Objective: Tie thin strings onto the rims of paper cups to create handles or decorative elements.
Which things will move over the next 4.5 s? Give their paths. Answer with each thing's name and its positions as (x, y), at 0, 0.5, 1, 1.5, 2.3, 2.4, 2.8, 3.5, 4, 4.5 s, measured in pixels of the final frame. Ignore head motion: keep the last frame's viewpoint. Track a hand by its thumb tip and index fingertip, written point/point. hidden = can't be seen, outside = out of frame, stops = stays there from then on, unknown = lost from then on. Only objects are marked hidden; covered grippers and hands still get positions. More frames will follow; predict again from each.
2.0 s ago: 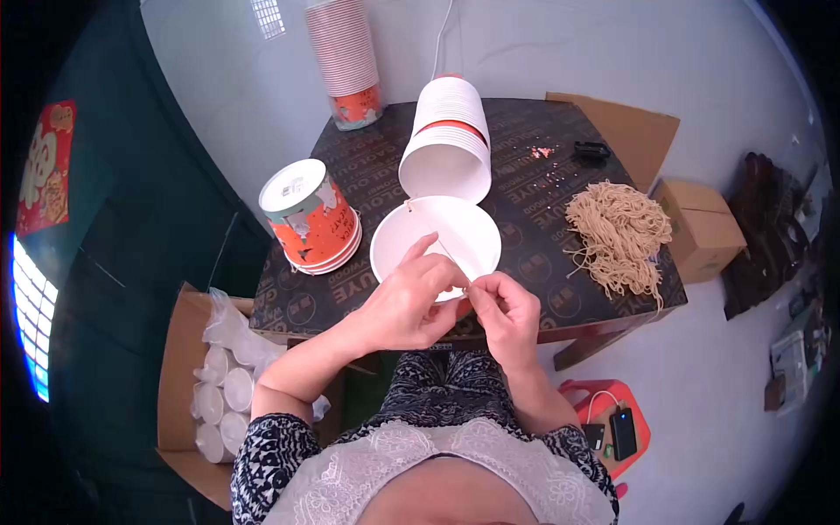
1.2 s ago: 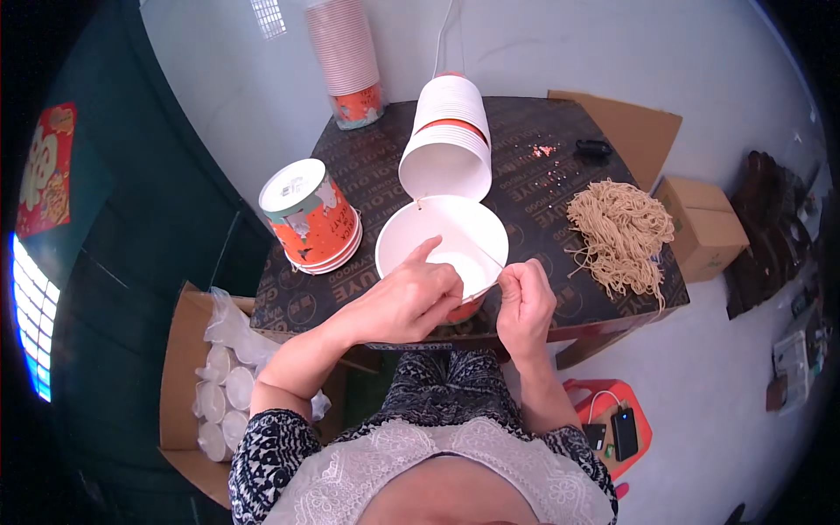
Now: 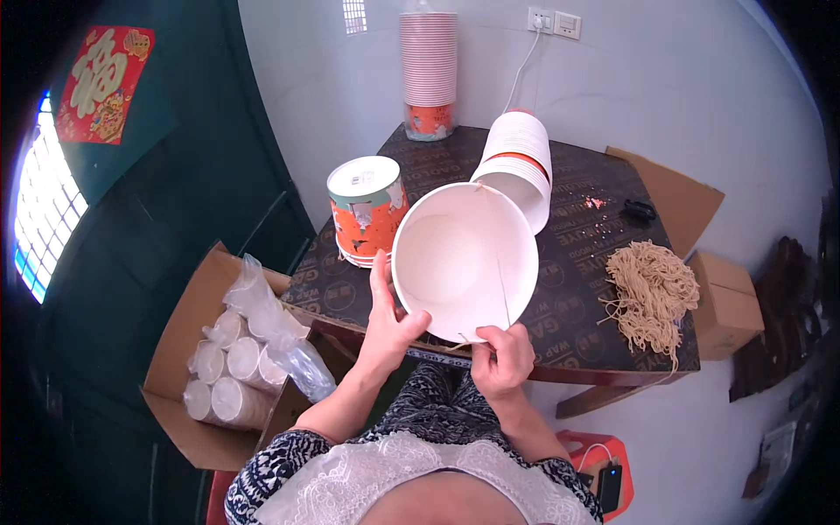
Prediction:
orange Halloween paper bucket: (465, 261) (386, 182) (335, 111) (357, 113) (358, 149) (364, 155) (366, 186) (370, 199) stops
thin twine string: (501, 276) (446, 177) (381, 134) (410, 146) hidden hidden hidden hidden hidden hidden
left hand: (432, 313)/(381, 250) (358, 208)/(298, 168) (342, 141)/(272, 80) (358, 159)/(322, 71) (358, 190)/(354, 110) (366, 203)/(365, 124) (394, 239)/(398, 174) (463, 201)/(452, 198) (468, 207)/(461, 209) (469, 212)/(464, 217)
right hand: (480, 335)/(480, 330) (490, 316)/(505, 278) (513, 305)/(512, 294) (511, 306)/(510, 296) (506, 311)/(505, 306) (504, 313)/(503, 308) (503, 314)/(502, 310) (527, 287)/(532, 275) (538, 230)/(549, 232) (544, 236)/(548, 233)

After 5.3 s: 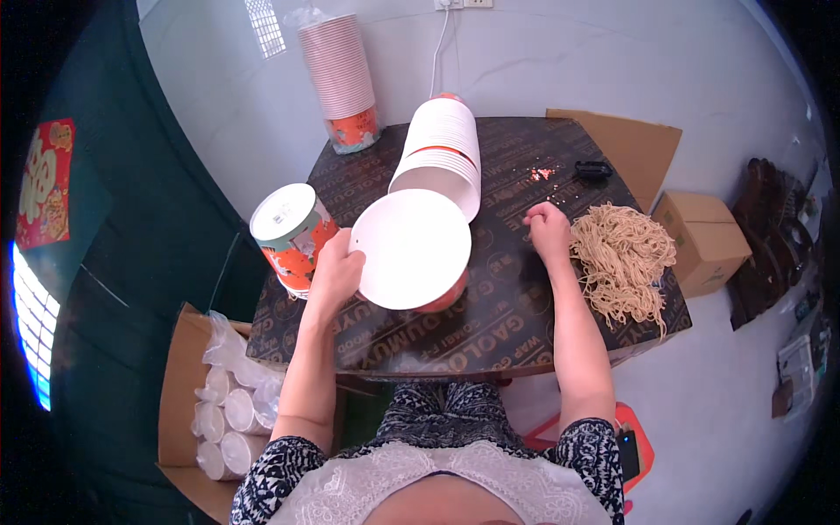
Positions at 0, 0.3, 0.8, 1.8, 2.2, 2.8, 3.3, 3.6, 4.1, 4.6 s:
orange Halloween paper bucket: (412, 252) (418, 275) (426, 276) stops
thin twine string: hidden hidden hidden (573, 298) (565, 285) (557, 310) (541, 331) (464, 393) (430, 412) (462, 356)
left hand: (355, 249)/(362, 239) (361, 266)/(369, 274) (353, 279)/(349, 264) (401, 332)/(404, 312) (377, 316)/(379, 306) (490, 339)/(474, 350) (482, 365)/(469, 377) (316, 440)/(332, 443) (470, 349)/(455, 356) (451, 349)/(448, 352)
right hand: (537, 213)/(529, 212) (517, 217)/(511, 216) (538, 218)/(533, 211) (582, 296)/(578, 293) (513, 304)/(514, 303) (495, 345)/(503, 341) (598, 267)/(596, 253) (613, 266)/(606, 250) (508, 361)/(472, 329) (466, 357)/(470, 358)

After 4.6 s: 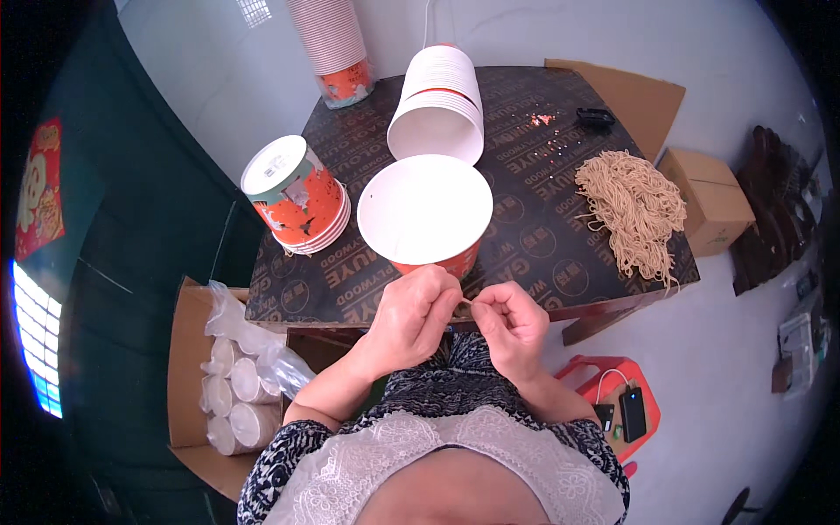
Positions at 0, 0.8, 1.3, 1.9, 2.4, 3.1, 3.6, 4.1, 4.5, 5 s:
orange Halloween paper bucket: (425, 217) (425, 217) (425, 217) (425, 217) (412, 238) stops
thin twine string: (467, 302) (469, 300) (468, 308) (487, 287) (473, 275) (466, 314) (454, 317) (469, 270) stops
left hand: (455, 294)/(453, 298) (452, 290)/(443, 302) (459, 299)/(451, 307) (447, 272)/(445, 235) (396, 299)/(402, 282) (458, 301)/(450, 321) (448, 315)/(441, 316) (391, 246)/(392, 243) (428, 249)/(440, 233) (447, 265)/(458, 249)
right hand: (471, 303)/(475, 305) (478, 304)/(482, 308) (473, 309)/(478, 310) (495, 291)/(495, 296) (481, 280)/(481, 285) (468, 315)/(473, 316) (459, 318)/(463, 315) (475, 272)/(475, 275) (473, 270)/(473, 273) (466, 271)/(468, 272)

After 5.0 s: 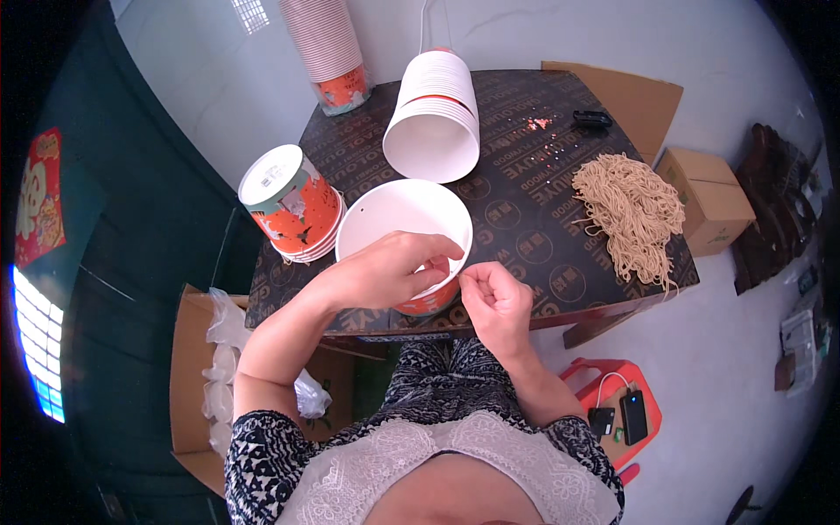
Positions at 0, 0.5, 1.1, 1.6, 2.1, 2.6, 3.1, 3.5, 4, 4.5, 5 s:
thin twine string: (459, 276) (461, 274) (454, 268) (457, 274) (474, 267) (478, 261) (479, 250) (476, 250) (476, 260) (487, 255) (492, 254)
left hand: (442, 274)/(454, 257) (448, 274)/(449, 274) (439, 260)/(434, 263) (457, 254)/(452, 268) (470, 275)/(466, 269) (462, 261)/(459, 257) (464, 268)/(464, 263) (463, 270)/(462, 266) (463, 265)/(465, 260) (452, 255)/(469, 240) (427, 249)/(416, 248)
right hand: (462, 278)/(465, 280) (462, 279)/(465, 278) (462, 282)/(460, 281) (461, 283)/(459, 284) (482, 266)/(475, 273) (485, 293)/(483, 282) (485, 264)/(482, 244) (467, 264)/(470, 253) (481, 251)/(483, 250) (495, 263)/(485, 252) (499, 264)/(489, 247)

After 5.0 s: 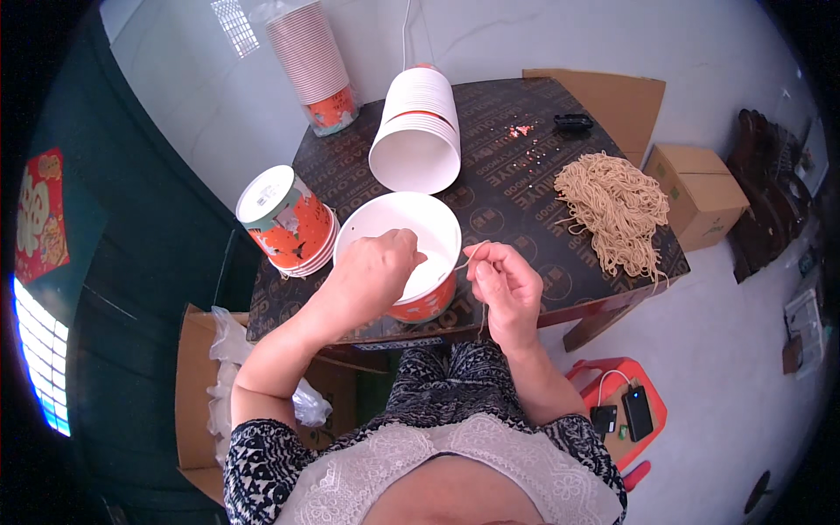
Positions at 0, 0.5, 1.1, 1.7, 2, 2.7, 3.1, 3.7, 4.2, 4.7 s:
thin twine string: (471, 256) (472, 278) (462, 279) (459, 275) (454, 272) (458, 276) (464, 274) (462, 264) (463, 245) (462, 246)
left hand: (411, 256)/(401, 256) (434, 286)/(453, 272) (438, 279)/(435, 281) (450, 254)/(446, 268) (427, 255)/(443, 239) (447, 276)/(433, 281) (457, 274)/(438, 280) (452, 272)/(450, 270) (456, 259)/(451, 260) (456, 259)/(452, 257)
right hand: (478, 265)/(468, 250) (491, 269)/(480, 276) (471, 282)/(468, 282) (464, 281)/(459, 277) (464, 279)/(459, 276) (461, 281)/(459, 280) (455, 280)/(454, 280) (464, 258)/(464, 261) (479, 259)/(470, 241) (469, 258)/(471, 256)

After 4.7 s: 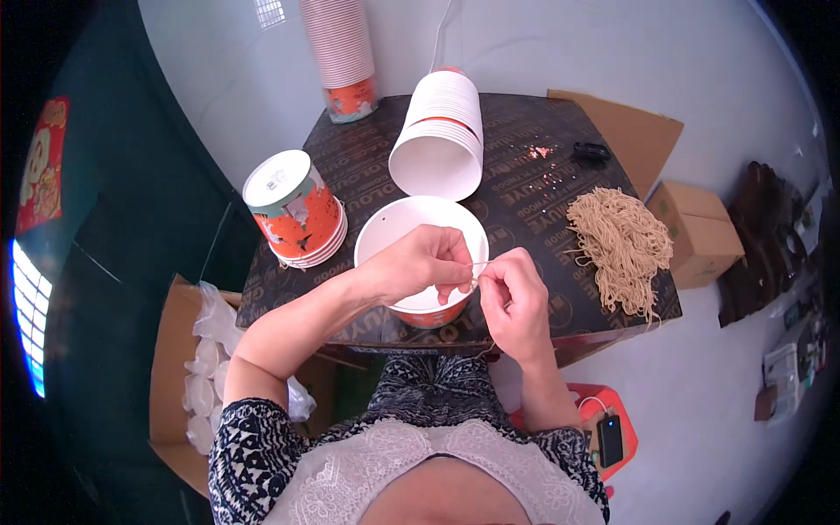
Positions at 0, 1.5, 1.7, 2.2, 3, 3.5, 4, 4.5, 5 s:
thin twine string: (479, 266) (497, 335) (476, 277) (479, 272) (470, 278) (471, 272) (473, 281) stops
left hand: (471, 278)/(467, 275) (456, 284)/(461, 274) (456, 282)/(459, 275) (455, 277)/(452, 275) (450, 275)/(455, 268) (459, 275)/(457, 264) (461, 280)/(463, 271) (456, 275)/(456, 269) (408, 244)/(419, 245)
right hand: (484, 279)/(486, 278) (477, 270)/(464, 267) (483, 271)/(471, 277) (478, 287)/(479, 285) (479, 275)/(473, 279) (475, 268)/(465, 277) (481, 270)/(467, 277) (479, 279)/(470, 273) (491, 291)/(487, 285)

